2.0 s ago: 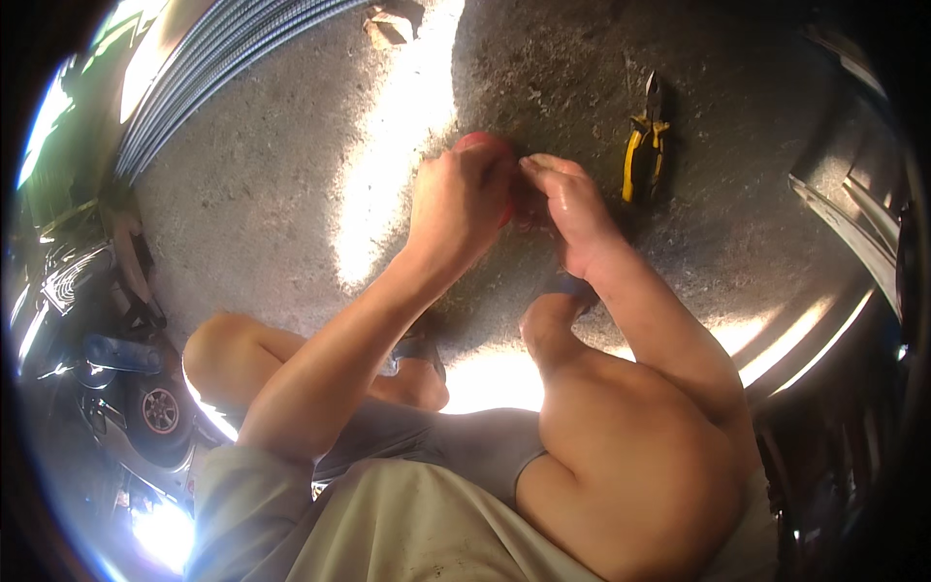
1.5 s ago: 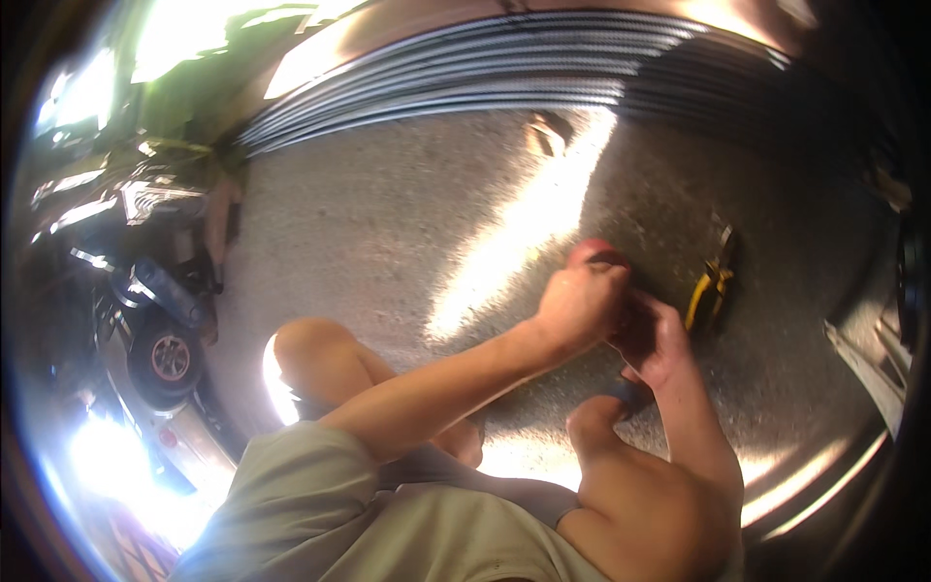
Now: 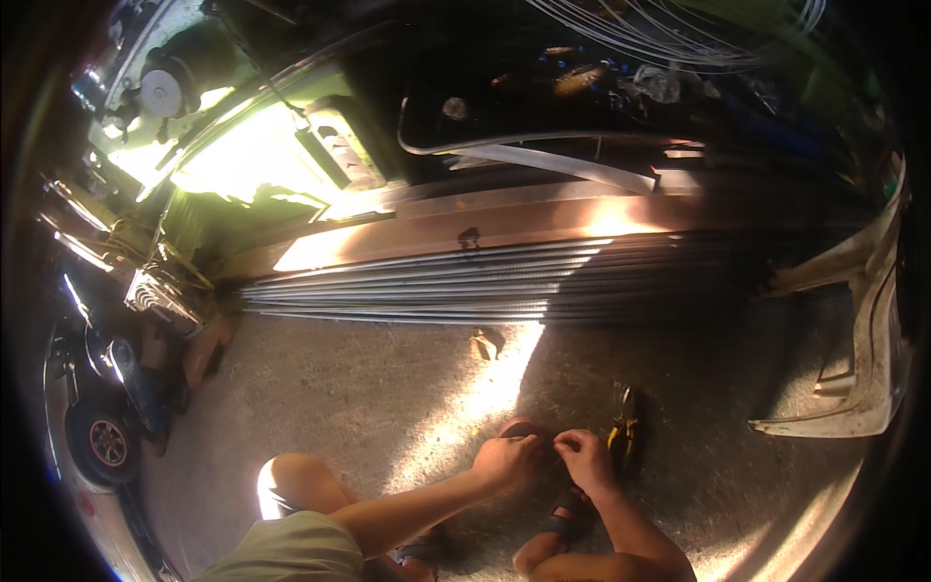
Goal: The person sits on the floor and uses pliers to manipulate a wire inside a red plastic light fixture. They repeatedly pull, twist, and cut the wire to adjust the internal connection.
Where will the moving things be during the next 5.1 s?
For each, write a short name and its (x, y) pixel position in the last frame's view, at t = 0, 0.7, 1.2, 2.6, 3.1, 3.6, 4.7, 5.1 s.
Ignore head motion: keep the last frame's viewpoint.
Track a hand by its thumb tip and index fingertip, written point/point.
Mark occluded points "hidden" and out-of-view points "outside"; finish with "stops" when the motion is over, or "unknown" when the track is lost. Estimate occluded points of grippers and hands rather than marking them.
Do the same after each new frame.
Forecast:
red plastic fixture: (521, 438) (519, 438) (518, 440) (516, 444) (509, 456) (520, 449) (528, 436) (544, 448)
thin metal wire: hidden hidden hidden hidden (544, 466) (553, 458) (559, 458) (567, 460)
left hand: (537, 456)/(532, 448) (535, 458)/(531, 450) (532, 459)/(528, 448) (518, 447)/(529, 436) (490, 444)/(481, 426) (503, 436)/(508, 425) (544, 439)/(543, 432) (538, 437)/(539, 431)
right hand: (559, 443)/(560, 442) (549, 451)/(565, 454) (562, 446)/(569, 451) (577, 420)/(572, 420) (568, 422)/(566, 423) (580, 412)/(577, 411) stops

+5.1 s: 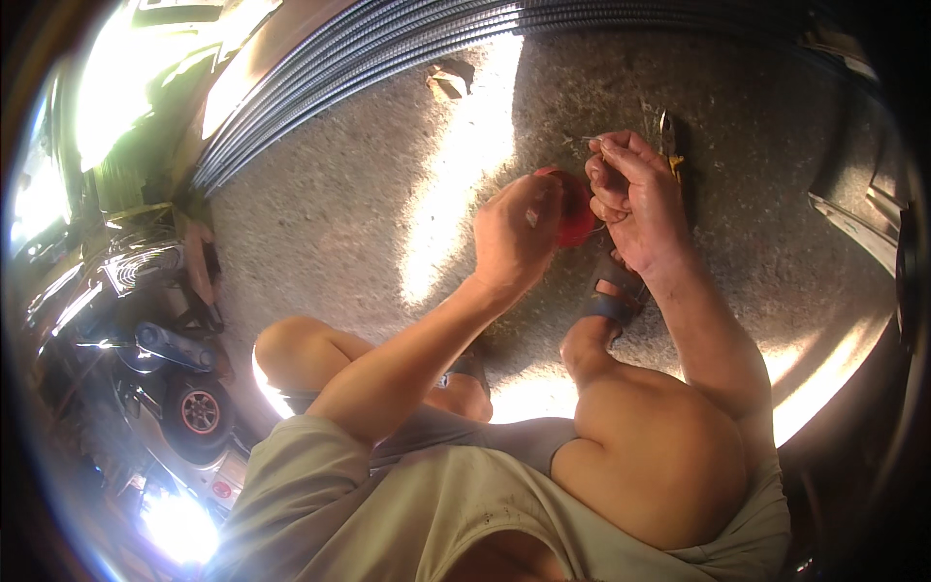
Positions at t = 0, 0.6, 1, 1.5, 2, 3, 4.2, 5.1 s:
red plastic fixture: (564, 207) (607, 169) (612, 171) (590, 183) (574, 191) (553, 201) (533, 203) (535, 204)
thin metal wire: (601, 224) (635, 190) (595, 194) (587, 204) (601, 203) (606, 219) (590, 225) (591, 215)
left hand: (552, 190)/(551, 181) (592, 212)/(591, 121) (608, 208)/(605, 121) (596, 214)/(575, 135) (579, 223)/(600, 192) (545, 236)/(579, 218) (520, 235)/(560, 225) (536, 224)/(545, 216)
right hand: (605, 144)/(602, 145) (623, 108)/(621, 118) (596, 105)/(582, 107) (603, 100)/(584, 100) (613, 126)/(602, 125) (627, 210)/(625, 201) (628, 234)/(595, 203) (648, 181)/(658, 154)

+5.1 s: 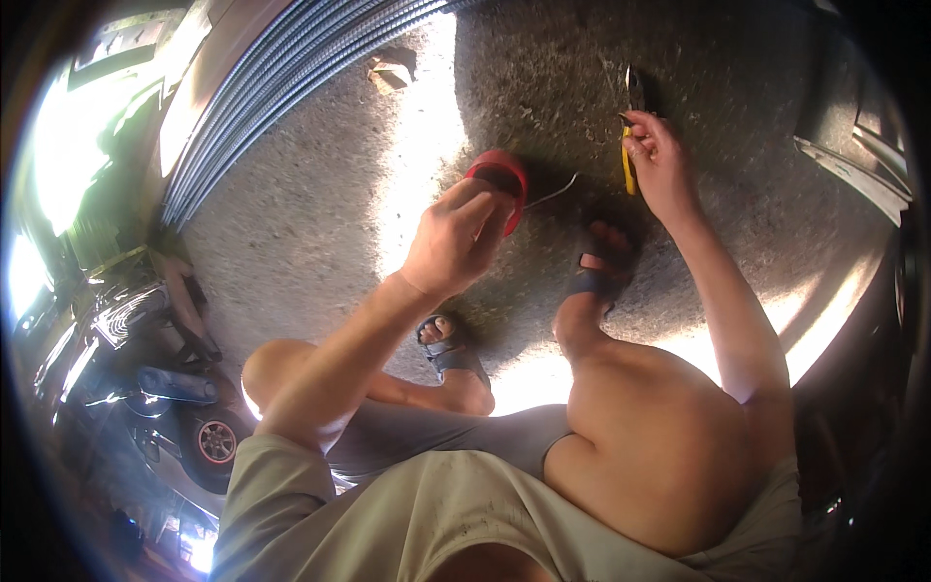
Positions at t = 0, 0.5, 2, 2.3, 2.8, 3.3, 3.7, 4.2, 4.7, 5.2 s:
red plastic fixture: (496, 188) (500, 181) (503, 184) (507, 187) (517, 203) (523, 195) (512, 196) (510, 195) (499, 208) (490, 200)
thin metal wire: (559, 191) (558, 189) (554, 189) (553, 199) (550, 203) (562, 217) (551, 241) (546, 242) (535, 218) (533, 170)
left hand: (500, 210)/(509, 200) (518, 191)/(516, 191) (517, 189)/(520, 188) (525, 219)/(534, 201) (536, 257)/(514, 149) (531, 217)/(506, 148) (519, 218)/(507, 164) (508, 223)/(506, 171) (515, 243)/(496, 204) (510, 212)/(495, 192)
right hand: (617, 143)/(625, 112) (599, 143)/(621, 118) (573, 131)/(558, 129) (571, 136)/(561, 132) (575, 132)/(572, 117) (567, 153)/(560, 134) (559, 184)/(542, 176) (549, 186)/(536, 182) (548, 186)/(540, 180) (541, 171)/(540, 171)

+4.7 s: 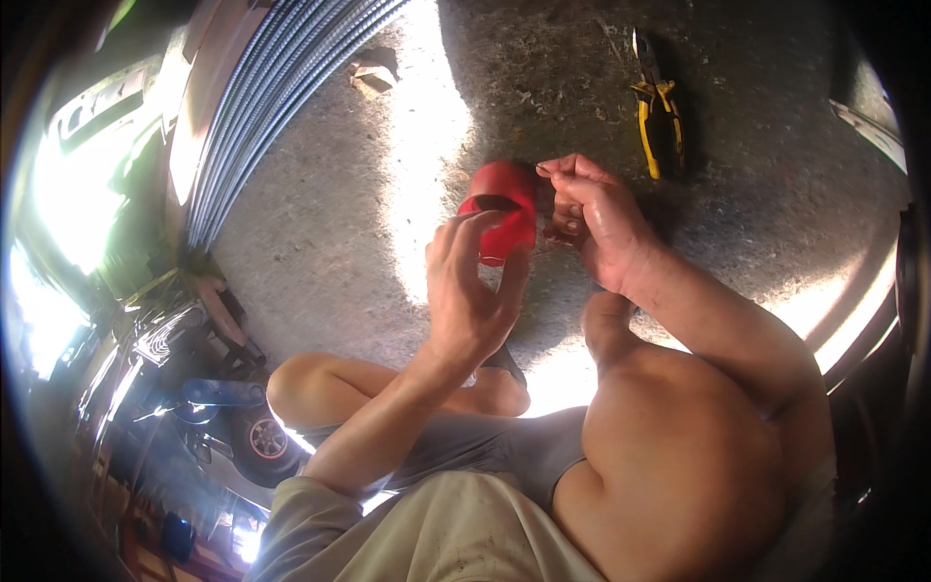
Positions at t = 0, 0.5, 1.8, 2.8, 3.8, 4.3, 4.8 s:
red plastic fixture: (500, 212) (495, 201) (463, 140) (466, 137) (467, 136) stops
thin metal wire: (544, 218) (534, 166) (496, 123) (501, 127) (502, 127) (521, 119) (517, 119)
left hand: (523, 249)/(497, 208) (517, 212)/(499, 191) (490, 149)/(479, 136) (494, 145)/(482, 128) (502, 143)/(483, 123) (503, 140)/(496, 124) (508, 143)/(499, 125)
right hand: (555, 181)/(545, 174) (544, 165)/(542, 166) (510, 127)/(507, 129) (513, 132)/(512, 131) (513, 131)/(512, 127) (527, 125)/(522, 132) (527, 104)/(518, 115)

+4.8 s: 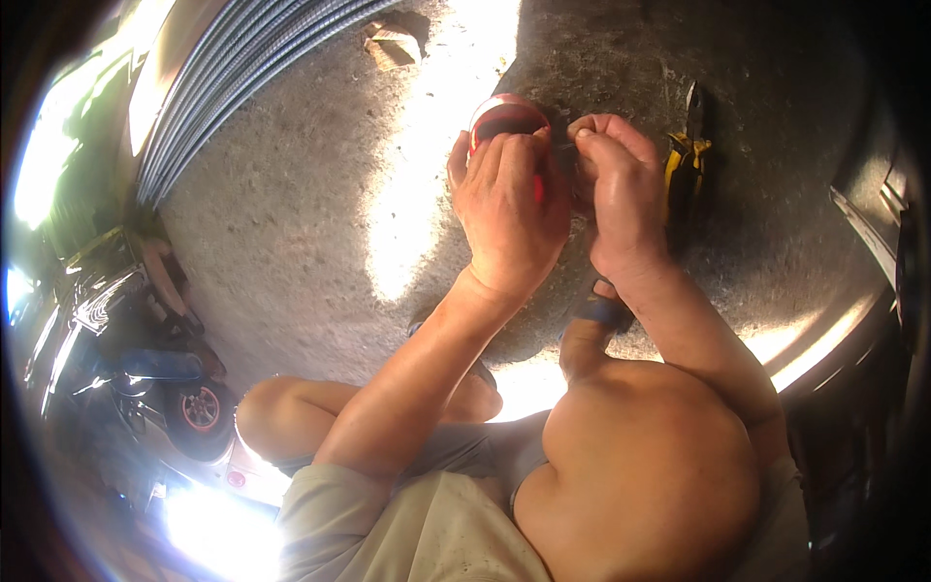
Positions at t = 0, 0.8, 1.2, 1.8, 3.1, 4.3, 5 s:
thin metal wire: (567, 143) (570, 144) (562, 142) (561, 140) (552, 138) (554, 136) (551, 129)
right hand: (583, 130)/(570, 138) (596, 144)/(583, 160) (583, 146)/(575, 172) (582, 143)/(569, 168) (562, 137)/(562, 161) (558, 134)/(557, 157) (557, 131)/(559, 158)

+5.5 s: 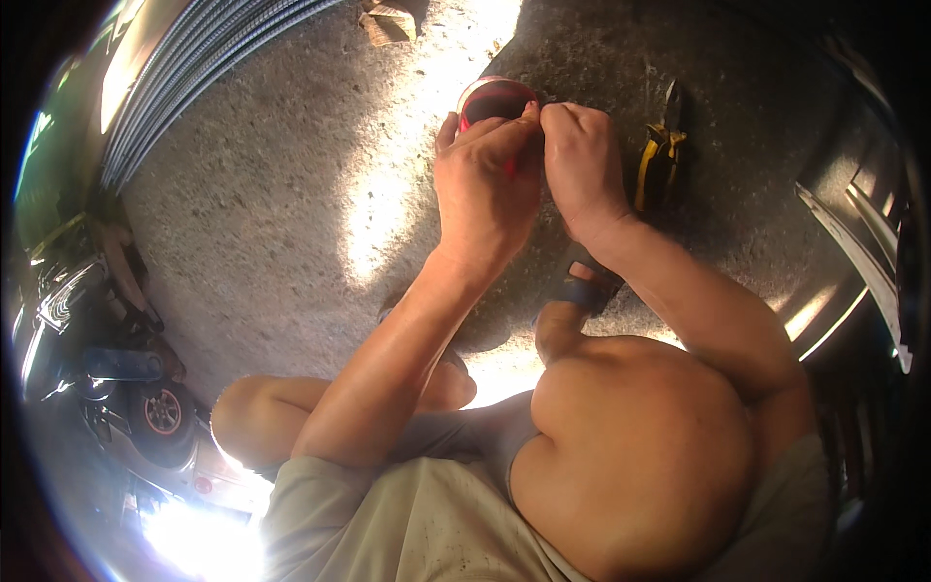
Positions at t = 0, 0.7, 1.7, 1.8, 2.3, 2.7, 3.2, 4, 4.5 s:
red plastic fixture: (499, 119) (491, 122) (486, 121) (486, 121) (487, 122) (483, 122) (485, 126) (480, 138) (481, 133)
thin metal wire: (546, 110) (549, 108) (547, 104) (547, 106) (543, 106) (542, 101) (532, 117) (533, 91) (538, 114)
left hand: (535, 131)/(543, 126) (532, 134)/(531, 110) (529, 128)/(521, 106) (527, 128)/(521, 104) (526, 129)/(517, 104) (525, 132)/(518, 106) (518, 94)/(500, 102) (501, 111)/(501, 98) (518, 134)/(501, 97)
right hand: (544, 108)/(533, 133) (561, 101)/(564, 124) (557, 107)/(542, 109) (561, 111)/(546, 114) (553, 104)/(543, 120) (565, 105)/(544, 114) (547, 130)/(524, 127) (527, 113)/(511, 107) (538, 100)/(524, 112)

